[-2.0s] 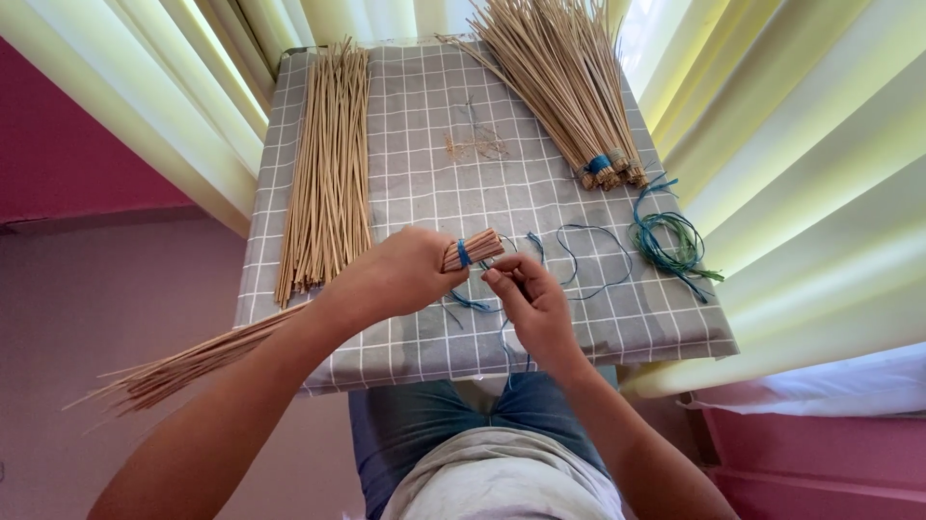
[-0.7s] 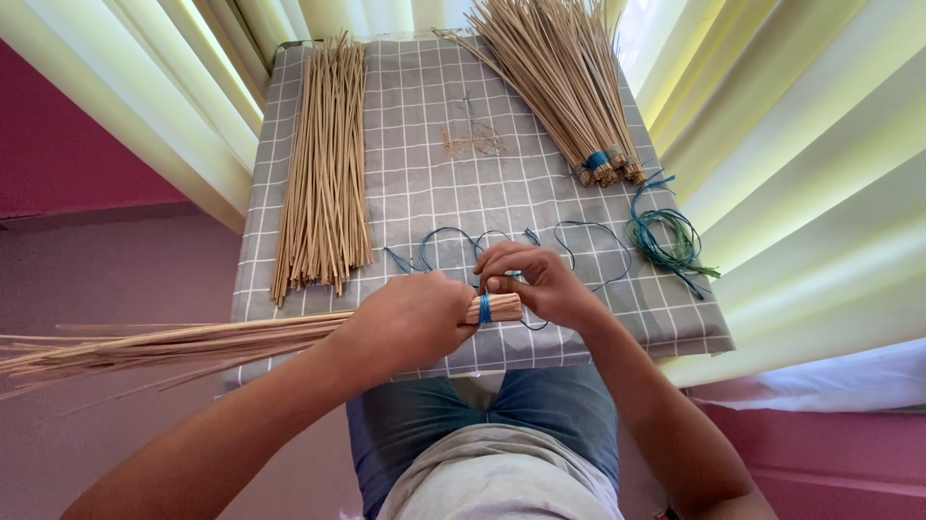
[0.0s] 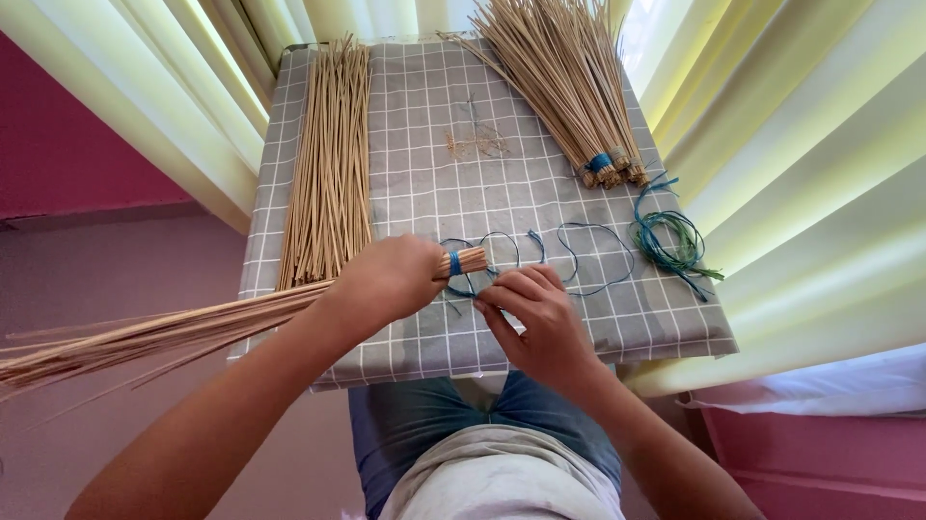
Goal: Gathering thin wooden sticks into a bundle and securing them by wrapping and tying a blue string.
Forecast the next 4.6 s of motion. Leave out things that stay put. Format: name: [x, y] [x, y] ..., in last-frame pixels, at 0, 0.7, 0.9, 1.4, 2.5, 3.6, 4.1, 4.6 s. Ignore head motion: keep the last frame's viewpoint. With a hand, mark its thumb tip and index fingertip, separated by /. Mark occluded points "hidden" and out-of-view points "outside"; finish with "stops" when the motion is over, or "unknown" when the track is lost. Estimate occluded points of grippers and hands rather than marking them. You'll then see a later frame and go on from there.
bundle of thin wooden sticks: [246, 313] [265, 338] [276, 339] [292, 321] [299, 294] [293, 351] [253, 306] [283, 339]
blue binding string: [457, 266] [483, 306] [490, 301] [472, 267] [451, 229] [508, 323] [463, 261] [509, 310]
left hand: [440, 284]/[428, 292] [467, 326]/[459, 325] [478, 326]/[467, 324] [478, 287]/[450, 294] [465, 245]/[431, 260] [493, 335]/[482, 332] [437, 260]/[431, 277] [483, 319]/[476, 327]
right hand: [478, 306]/[476, 302] [487, 275]/[488, 284] [490, 277]/[490, 281] [474, 297]/[467, 301] [497, 303]/[492, 310] [504, 286]/[496, 295] [498, 335]/[484, 325] [511, 272]/[501, 274]

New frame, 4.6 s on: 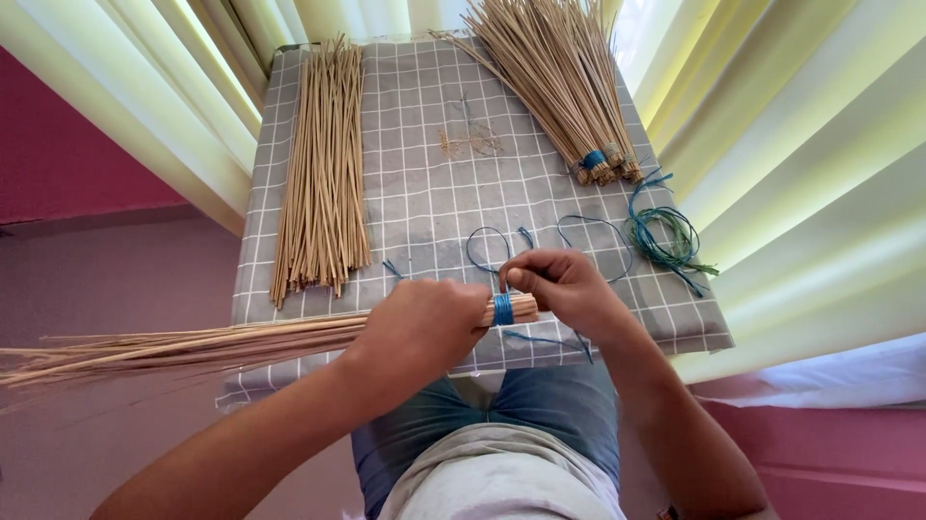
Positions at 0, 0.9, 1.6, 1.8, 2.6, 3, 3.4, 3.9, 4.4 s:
bundle of thin wooden sticks: [275, 339] [269, 348] [246, 332] [262, 350] [244, 337] [270, 363] [253, 342] [264, 346] [270, 351]
blue binding string: [503, 308] [493, 322] [465, 295] [489, 326] [461, 295] [494, 321] [462, 275] [495, 319] [492, 335]
left hand: [477, 316]/[470, 324] [473, 323]/[459, 334] [443, 307]/[433, 311] [459, 342]/[460, 334] [438, 312]/[430, 315] [478, 340]/[455, 339] [440, 292]/[420, 306] [461, 330]/[459, 330] [517, 343]/[467, 354]
right hand: [505, 269]/[495, 271] [488, 262]/[476, 265] [502, 298]/[481, 299] [502, 257]/[490, 254] [505, 320]/[481, 312] [498, 290]/[494, 298] [491, 332]/[485, 320] [508, 291]/[493, 291] [499, 317]/[493, 316]

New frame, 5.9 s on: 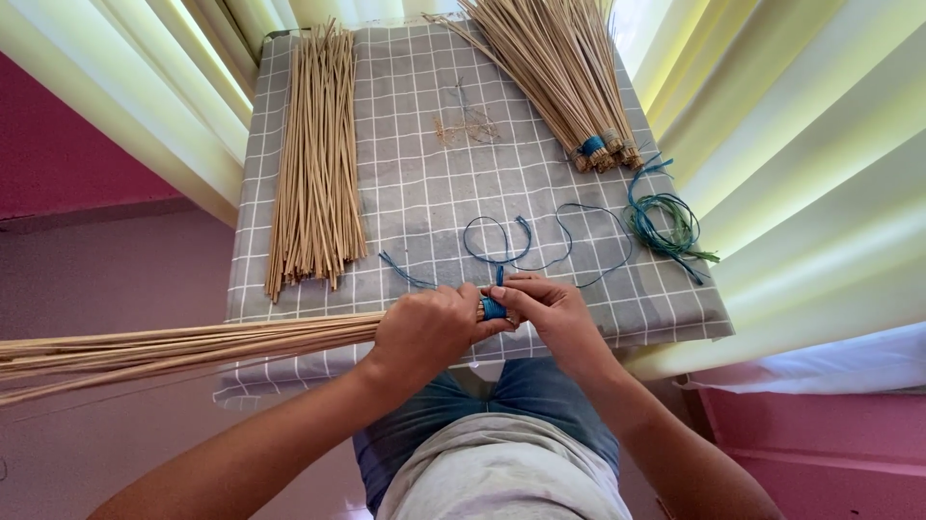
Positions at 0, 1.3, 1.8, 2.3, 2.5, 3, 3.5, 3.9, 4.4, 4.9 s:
bundle of thin wooden sticks: [268, 338] [295, 305] [311, 302] [303, 323] [311, 331] [308, 306] [313, 308] [305, 323] [299, 316] [312, 296]
blue binding string: [493, 305] [497, 288] [506, 270] stops
left hand: [502, 331]/[459, 304] [475, 270]/[473, 263] [501, 243]/[490, 242] [492, 261]/[503, 256] [492, 271]/[502, 259] [505, 251]/[498, 248] [505, 248]/[494, 248] [490, 248]/[505, 246] [505, 255]/[498, 252] [506, 242]/[490, 244]
right hand: [495, 294]/[487, 288] [499, 283]/[492, 277] [512, 275]/[506, 269] [518, 274]/[512, 268] [514, 278]/[508, 274] [515, 273]/[510, 269] [511, 273]/[504, 269] [516, 273]/[511, 270] [518, 272]/[515, 267] [515, 271]/[508, 268]

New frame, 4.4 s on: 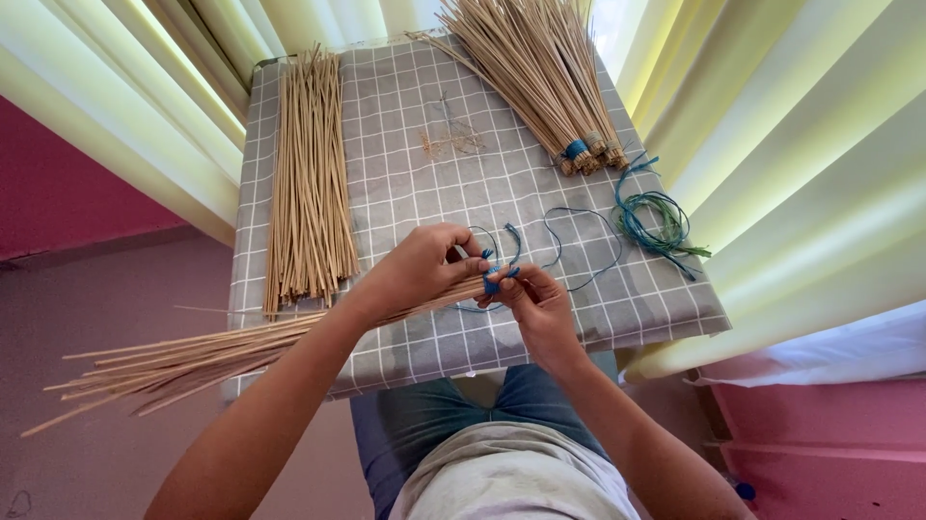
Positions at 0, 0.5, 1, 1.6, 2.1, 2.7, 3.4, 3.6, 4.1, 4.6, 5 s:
bundle of thin wooden sticks: [289, 339] [302, 319] [301, 316] [288, 348] [289, 334] [291, 337] [278, 340] [287, 336] [325, 325] stops
blue binding string: [492, 280] [489, 279] [486, 270] [496, 337] [483, 303] [490, 292] [494, 275] [496, 276] [498, 279] [503, 277] [507, 277]
left hand: [488, 266]/[481, 264] [488, 254]/[474, 256] [476, 242]/[466, 246] [491, 301]/[490, 304] [471, 264]/[464, 268] [474, 262]/[469, 261] [487, 271]/[478, 275] [489, 265]/[481, 266] [492, 257]/[484, 260] [499, 263]/[492, 267] [504, 275]/[500, 277]
right hand: [503, 282]/[499, 277] [500, 281]/[493, 278] [499, 301]/[492, 298] [509, 306]/[513, 317] [492, 318]/[481, 320] [496, 288]/[488, 284] [495, 261]/[490, 253] [497, 263]/[495, 254] [499, 267]/[497, 258] [503, 262]/[499, 257] [502, 252]/[500, 251]

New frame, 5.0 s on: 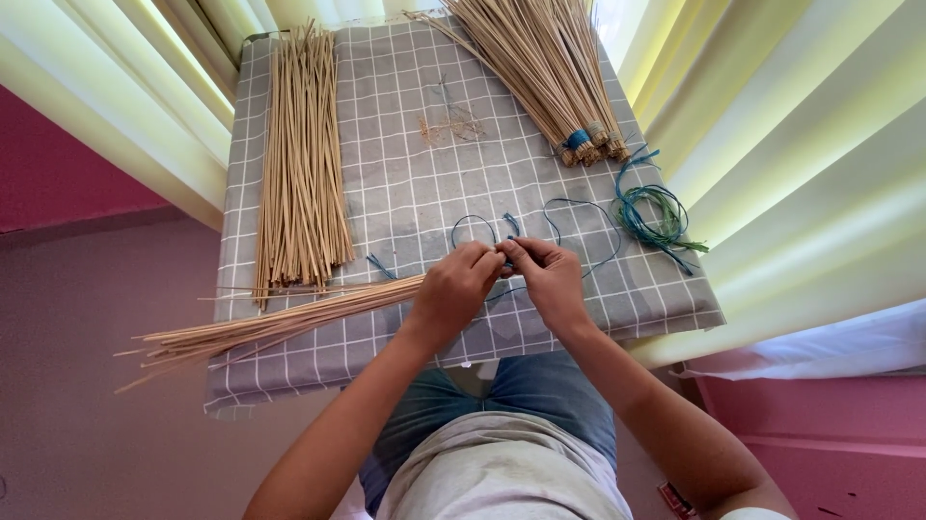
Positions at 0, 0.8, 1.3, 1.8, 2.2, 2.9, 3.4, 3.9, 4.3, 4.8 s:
right hand: [503, 242]/[501, 240] [503, 257]/[502, 248] [497, 253]/[500, 252] [503, 246]/[502, 239] [536, 289]/[514, 259] [523, 259]/[517, 258] [509, 256]/[503, 256] [522, 264]/[517, 240] [518, 286]/[512, 266] [523, 280]/[521, 278]

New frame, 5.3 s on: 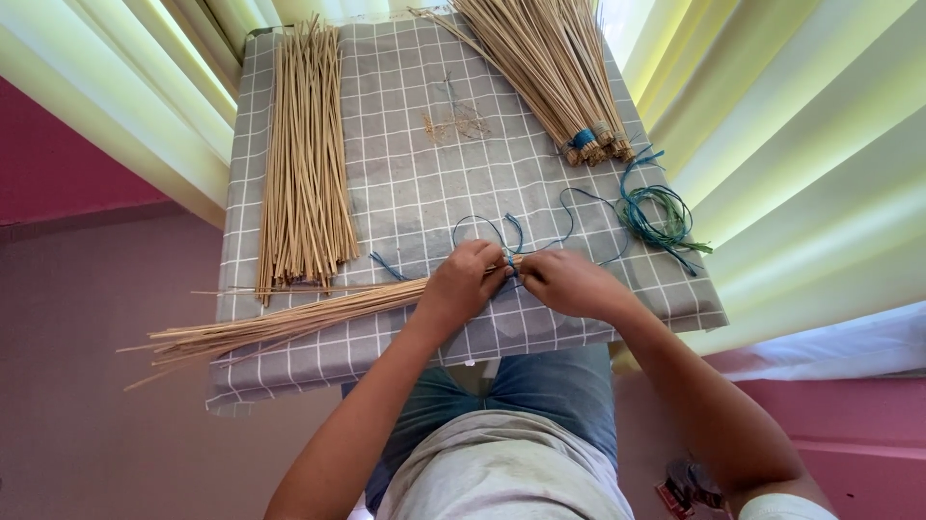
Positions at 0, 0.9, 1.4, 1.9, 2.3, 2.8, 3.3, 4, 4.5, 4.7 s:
right hand: [521, 281]/[525, 287] [514, 256]/[516, 260] [511, 252]/[513, 259] [515, 251]/[516, 258] [510, 257]/[510, 265] [529, 259]/[516, 269] [502, 289]/[512, 276] [504, 278]/[508, 272] [517, 252]/[513, 250] [521, 247]/[514, 233]

